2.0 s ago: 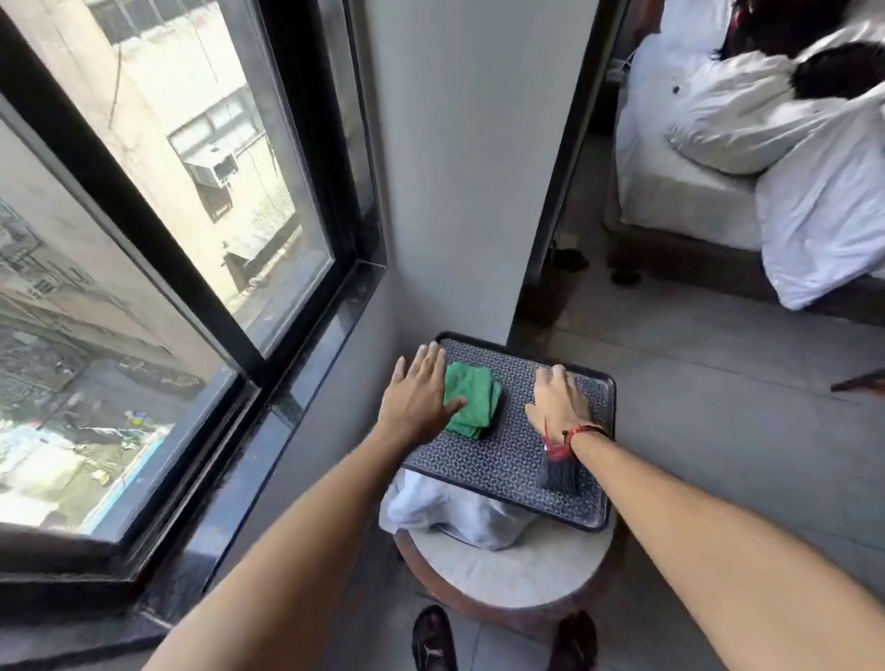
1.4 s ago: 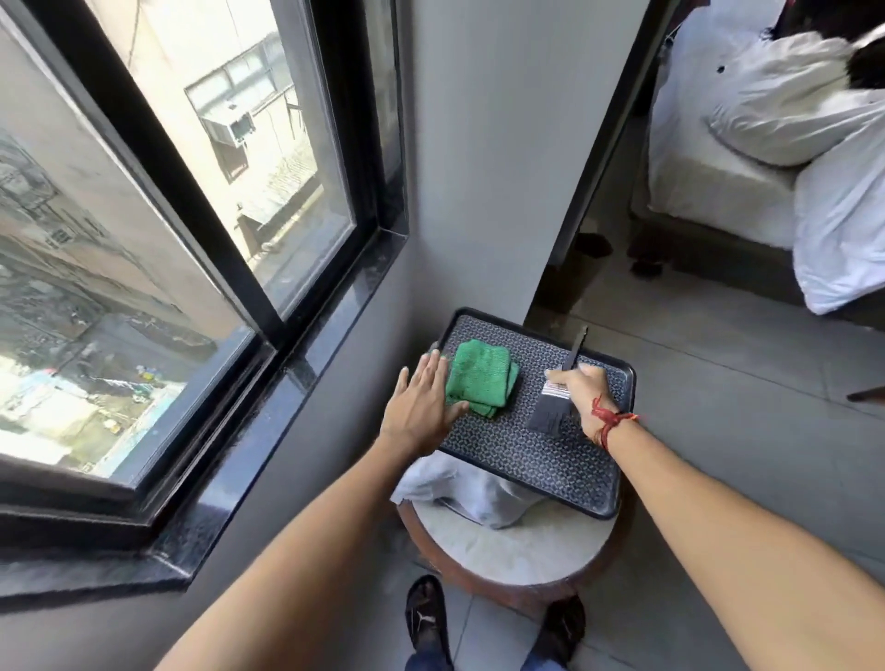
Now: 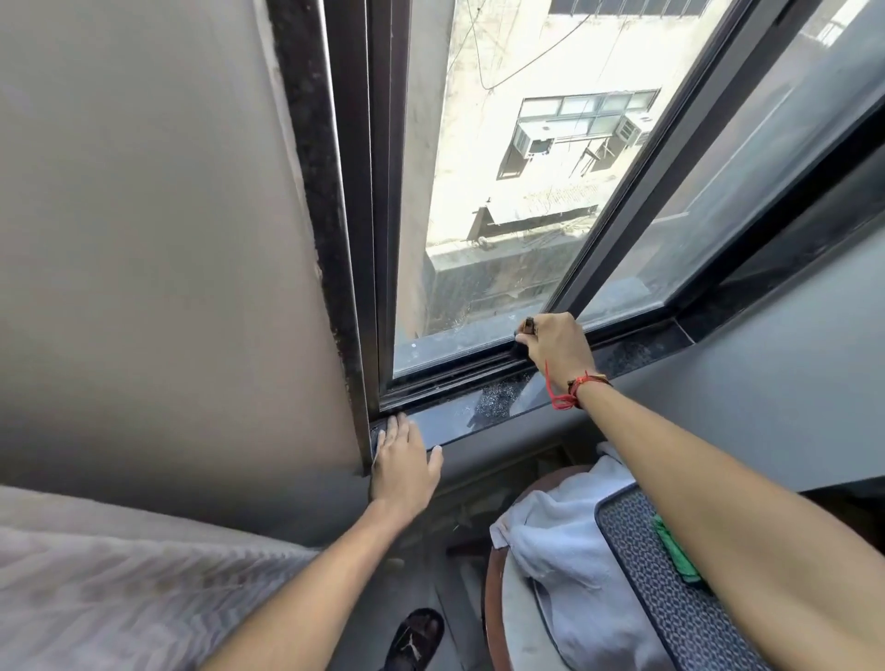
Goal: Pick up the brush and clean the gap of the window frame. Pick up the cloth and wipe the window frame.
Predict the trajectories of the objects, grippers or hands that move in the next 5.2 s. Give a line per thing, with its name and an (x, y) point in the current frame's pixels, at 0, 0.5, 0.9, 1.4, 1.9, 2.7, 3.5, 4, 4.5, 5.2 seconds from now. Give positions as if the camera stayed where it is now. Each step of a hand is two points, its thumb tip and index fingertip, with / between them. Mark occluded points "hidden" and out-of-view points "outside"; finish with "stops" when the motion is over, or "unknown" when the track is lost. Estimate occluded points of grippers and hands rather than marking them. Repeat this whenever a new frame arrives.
black paintbrush with metal band: (524, 340) (429, 372) (512, 348) (479, 360) (495, 350) (579, 364) stops
green cloth: (676, 551) (676, 551) (676, 551) (676, 551) (676, 551) (676, 551) (693, 529) (686, 443) (515, 347) (459, 383)
left hand: (435, 444)/(405, 416) (428, 445)/(404, 415) (425, 447)/(402, 414) (428, 451)/(402, 416) (436, 452)/(414, 415) (567, 416)/(568, 371) (583, 466)/(582, 414) (475, 432)/(459, 384) (438, 476)/(402, 430) (421, 492)/(398, 441)
right hand: (518, 337)/(523, 339) (435, 380)/(436, 371) (523, 347)/(517, 352) (489, 362)/(477, 364) (512, 344)/(509, 341) (610, 379)/(613, 372) (697, 532)/(709, 554) (682, 449)/(688, 438) (542, 371)/(534, 349) (476, 406)/(464, 388)

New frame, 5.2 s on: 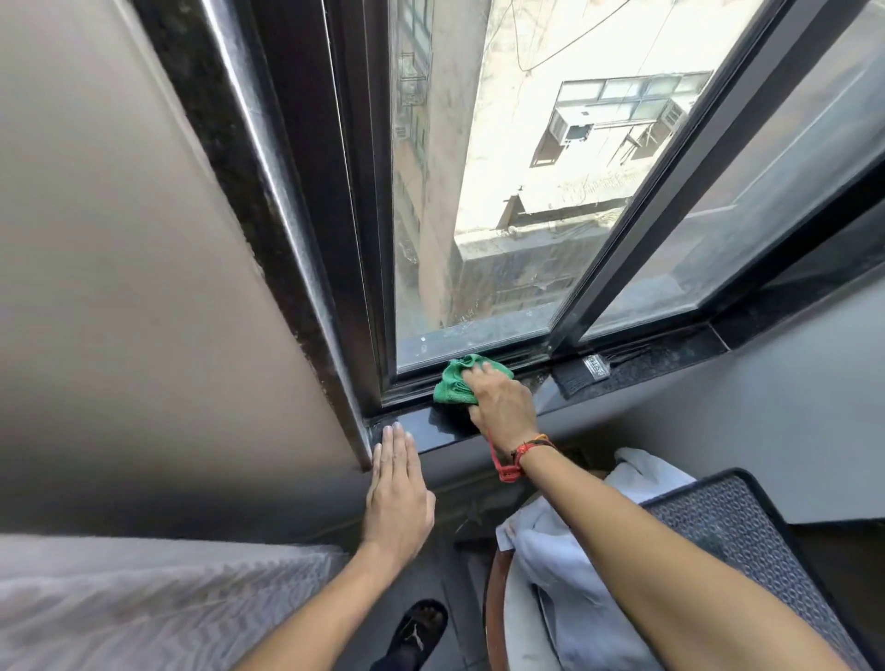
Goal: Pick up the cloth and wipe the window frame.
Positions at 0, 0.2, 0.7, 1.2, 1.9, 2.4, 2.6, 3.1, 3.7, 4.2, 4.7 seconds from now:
black paintbrush with metal band: (597, 367) (597, 367) (597, 367) (597, 367) (597, 367) (597, 367) (597, 367) (597, 367) (601, 365) (612, 352) (441, 414)
green cloth: (467, 380) (429, 390) (530, 370) (507, 399) (465, 414) (403, 430) (404, 427) (509, 397) (541, 387) (550, 392) (541, 395)
left hand: (420, 492)/(399, 437) (417, 493)/(398, 441) (417, 491)/(400, 438) (419, 480)/(399, 434) (476, 448)/(481, 403) (402, 454)/(401, 418) (407, 473)/(409, 416) (511, 434)/(518, 387) (545, 416)/(551, 373) (525, 409)/(534, 371) (429, 463)/(430, 413)
right hand: (482, 406)/(471, 387) (446, 415)/(433, 397) (566, 412)/(541, 356) (534, 431)/(507, 387) (544, 435)/(528, 403) (558, 440)/(526, 406) (553, 440)/(527, 407) (557, 414)/(547, 389) (604, 359)/(609, 368) (607, 354)/(618, 355) (449, 409)/(456, 425)

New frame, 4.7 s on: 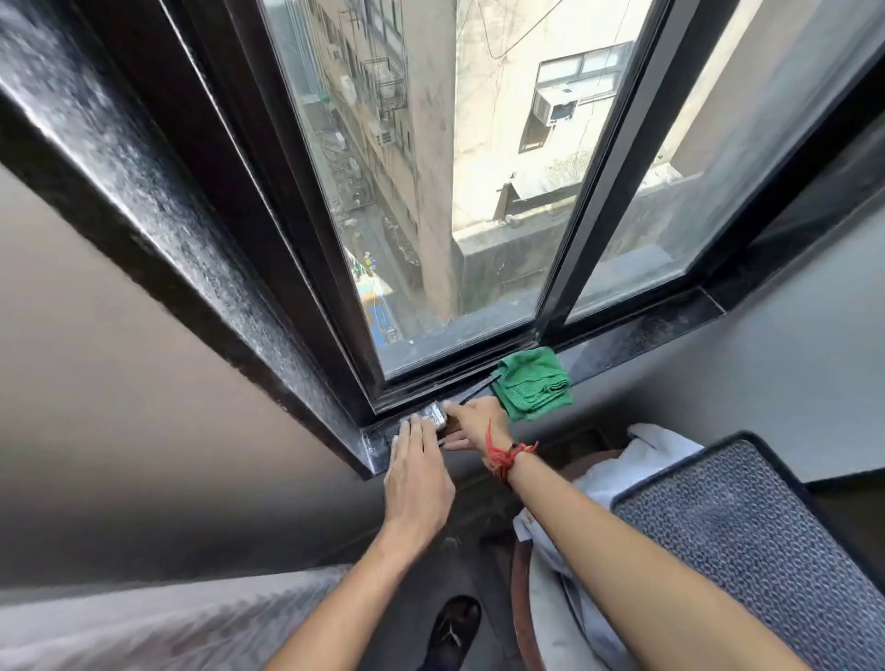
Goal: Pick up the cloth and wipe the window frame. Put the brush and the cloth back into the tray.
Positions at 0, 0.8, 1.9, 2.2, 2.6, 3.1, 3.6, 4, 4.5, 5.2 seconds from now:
black paintbrush with metal band: (436, 414) (415, 423) (415, 423) (415, 423) (415, 423) (415, 423) (415, 423) (415, 423) (415, 423) (596, 461)
green cloth: (531, 383) (544, 373) (685, 309) (590, 354) (561, 371) (640, 408) (722, 521) (735, 529) stops
left hand: (426, 464)/(422, 414) (509, 414)/(498, 380) (525, 407)/(523, 374) (534, 395)/(529, 365) (511, 397)/(525, 357) (595, 430)/(615, 388) (691, 560)/(714, 523) (555, 477)/(540, 428) (432, 480)/(406, 433) (563, 530)/(564, 472)
right hand: (442, 408)/(450, 423) (539, 383)/(548, 354) (681, 318)/(698, 298) (581, 363)/(593, 336) (599, 364)/(619, 375) (653, 407)/(664, 408) (756, 543)/(797, 556) (608, 442)/(608, 425) (461, 407)/(479, 397) (665, 444)/(663, 446)

